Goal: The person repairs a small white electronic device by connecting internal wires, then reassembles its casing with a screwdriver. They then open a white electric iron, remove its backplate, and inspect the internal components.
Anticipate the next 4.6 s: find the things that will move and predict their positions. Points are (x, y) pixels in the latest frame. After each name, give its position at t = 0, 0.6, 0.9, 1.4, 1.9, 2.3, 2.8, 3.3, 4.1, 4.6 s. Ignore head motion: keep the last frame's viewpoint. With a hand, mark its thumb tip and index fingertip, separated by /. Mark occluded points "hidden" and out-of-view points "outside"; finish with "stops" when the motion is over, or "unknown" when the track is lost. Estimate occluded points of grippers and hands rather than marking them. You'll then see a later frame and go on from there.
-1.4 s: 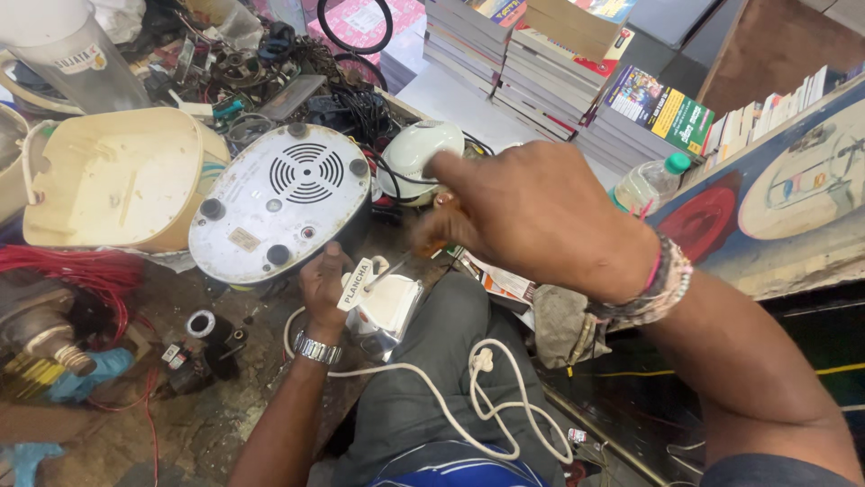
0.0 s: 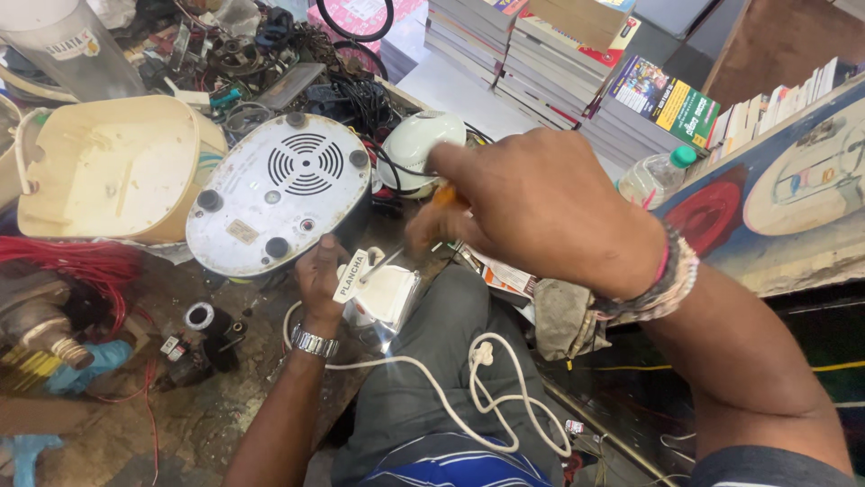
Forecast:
orange-handled screwdriver: (419, 234) (414, 242) (403, 245) (404, 149) (279, 201) (284, 194) stops
white iron backplate with orange indicator: (376, 285) (375, 285) (377, 286) (378, 285) (372, 290) (371, 292) (373, 291) (384, 289) (404, 263) (408, 254)
left hand: (326, 238)/(347, 264) (325, 238)/(346, 263) (328, 238)/(348, 263) (330, 238)/(349, 260) (322, 243)/(339, 268) (325, 245)/(345, 272) (322, 245)/(348, 270) (320, 251)/(352, 269) (330, 247)/(361, 275) (333, 247)/(362, 272)
right hand: (447, 236)/(447, 179) (467, 240)/(424, 215) (459, 228)/(447, 208) (462, 154)/(445, 127) (338, 192)/(314, 170) (375, 322)/(372, 257) (383, 332)/(381, 280) (392, 325)/(387, 277) (439, 279)/(422, 249) (441, 263)/(422, 237)

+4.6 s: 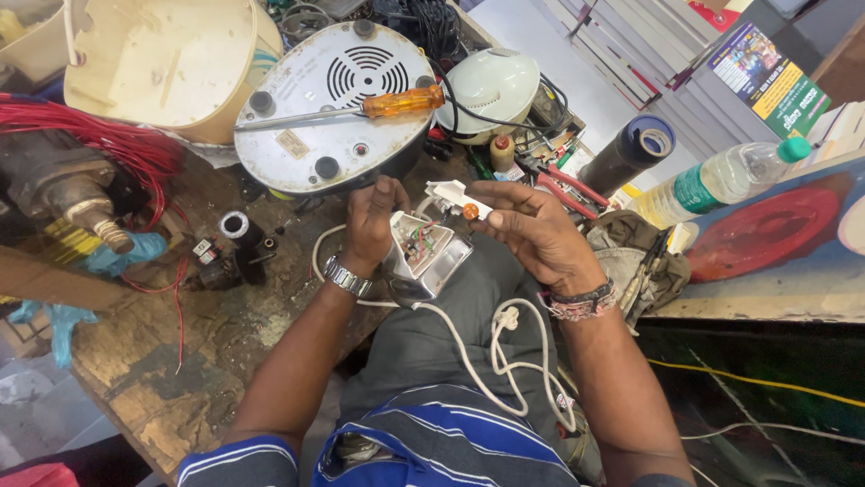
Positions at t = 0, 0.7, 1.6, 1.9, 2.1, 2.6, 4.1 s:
white electric iron with cord: (424, 254) (406, 263) (406, 263) (406, 263) (408, 258) (413, 257) (397, 279)
white iron backplate with orange indicator: (458, 202) (452, 208) (449, 203) (441, 196) (444, 192) (440, 182) (433, 188)
left hand: (383, 179)/(404, 212) (380, 180)/(396, 218) (411, 203)/(419, 211) (413, 203)/(420, 206) (412, 195)/(422, 197) (423, 199)/(428, 191) (393, 219)/(413, 226)
right hand: (493, 218)/(476, 187) (490, 217)/(463, 195) (488, 217)/(463, 195) (478, 204)/(449, 189) (454, 210)/(438, 183) (447, 201)/(433, 175) (440, 205)/(428, 152)

